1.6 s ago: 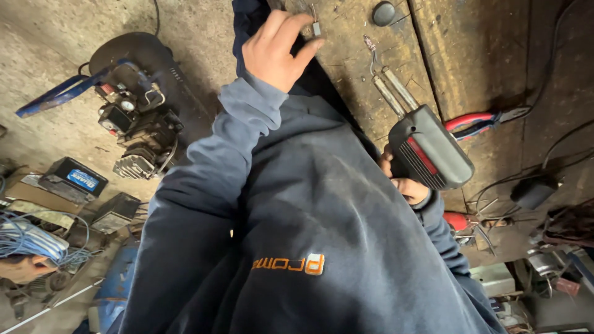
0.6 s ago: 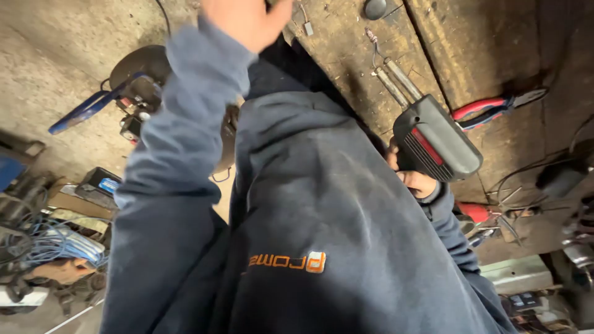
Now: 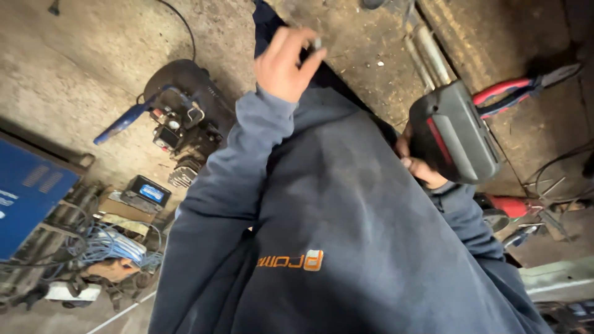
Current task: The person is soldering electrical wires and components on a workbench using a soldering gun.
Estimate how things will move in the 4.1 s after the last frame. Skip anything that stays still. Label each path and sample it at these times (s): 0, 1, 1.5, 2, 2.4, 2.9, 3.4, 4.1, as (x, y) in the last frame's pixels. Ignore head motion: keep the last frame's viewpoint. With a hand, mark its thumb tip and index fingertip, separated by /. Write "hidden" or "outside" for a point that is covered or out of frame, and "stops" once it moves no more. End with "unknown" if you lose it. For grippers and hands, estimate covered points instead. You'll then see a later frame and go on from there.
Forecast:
black soldering gun: (453, 133) (455, 109) (453, 106) (449, 110) (471, 122) (466, 125) (465, 122) (459, 120)
small grey carbon brush with wire lead: (317, 44) (375, 132) (371, 135) (371, 134) (341, 76) (319, 23) stops
left hand: (324, 51)/(314, 39) (382, 143)/(382, 135) (379, 147)/(376, 136) (378, 147)/(378, 134) (346, 87)/(338, 75) (325, 35)/(315, 28) (332, 40)/(324, 23) (327, 35)/(324, 15)
right hand: (399, 160)/(402, 133) (389, 133)/(408, 106) (389, 130)/(409, 101) (387, 126)/(407, 97) (404, 130)/(416, 105) (410, 128)/(426, 101) (433, 136)/(446, 113) (406, 131)/(417, 101)

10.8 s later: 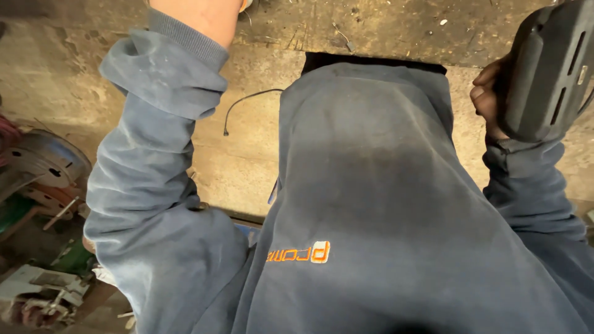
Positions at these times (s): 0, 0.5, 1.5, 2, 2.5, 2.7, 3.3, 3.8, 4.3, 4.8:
black soldering gun: (549, 72) (544, 68) (528, 79) (531, 78) (535, 77) (534, 77) (530, 77) (529, 79) (527, 80) (524, 81)
long thin metal rod: hidden (176, 32) (283, 61) (283, 59) (284, 60) (281, 55) (287, 63) stops
left hand: (201, 8)/outside (149, 80)/(151, 77) (281, 86)/(277, 79) (281, 83)/(278, 77) (283, 83)/(279, 76) (279, 85)/(274, 75) (285, 87)/(283, 74) stops
right hand: (476, 92)/(508, 56) (475, 86)/(507, 43) (468, 96)/(508, 50) (466, 95)/(505, 52) (475, 93)/(511, 47) (482, 91)/(518, 46) (471, 89)/(506, 45) (464, 98)/(495, 56) stops

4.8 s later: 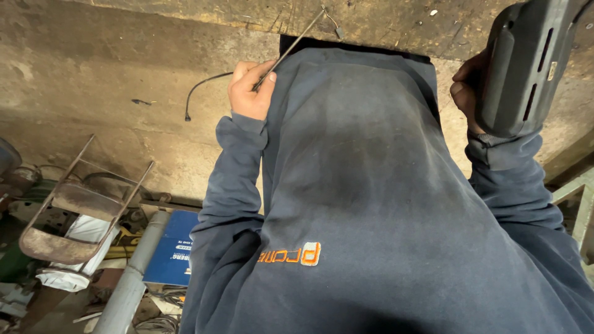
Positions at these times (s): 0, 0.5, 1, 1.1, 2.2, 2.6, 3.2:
black soldering gun: (522, 69) (518, 68) (518, 68) (518, 67) (487, 144) (457, 143) (405, 127)
long thin metal rod: (290, 49) (292, 52) (293, 52) (293, 53) outside outside outside
left hand: (272, 75)/(271, 62) (274, 74)/(274, 63) (274, 76)/(275, 63) (274, 75)/(275, 63) outside (235, 34)/(244, 13) (247, 20)/(246, 5)
right hand: (455, 86)/(496, 42) (454, 89)/(494, 45) (453, 86)/(490, 45) (454, 86)/(491, 42) (445, 188)/(435, 154) (414, 187)/(410, 153) (374, 170)/(368, 142)

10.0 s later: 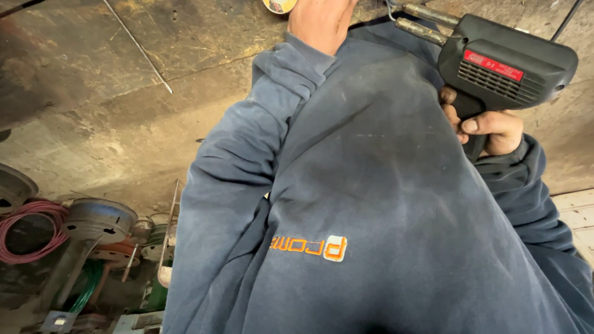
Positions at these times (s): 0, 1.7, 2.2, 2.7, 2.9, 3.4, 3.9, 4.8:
black soldering gun: (506, 64) (499, 73) (500, 71) (505, 71) (516, 72) (505, 74) (501, 72) (500, 74)
yellow spool of solder wire: (278, 3) outside outside outside outside (243, 3) (233, 7) (235, 10)
right hand: (477, 126)/(454, 105) (467, 134)/(446, 103) (469, 132)/(447, 104) (471, 134)/(448, 105) (477, 137)/(455, 106) (473, 135)/(452, 103) stops

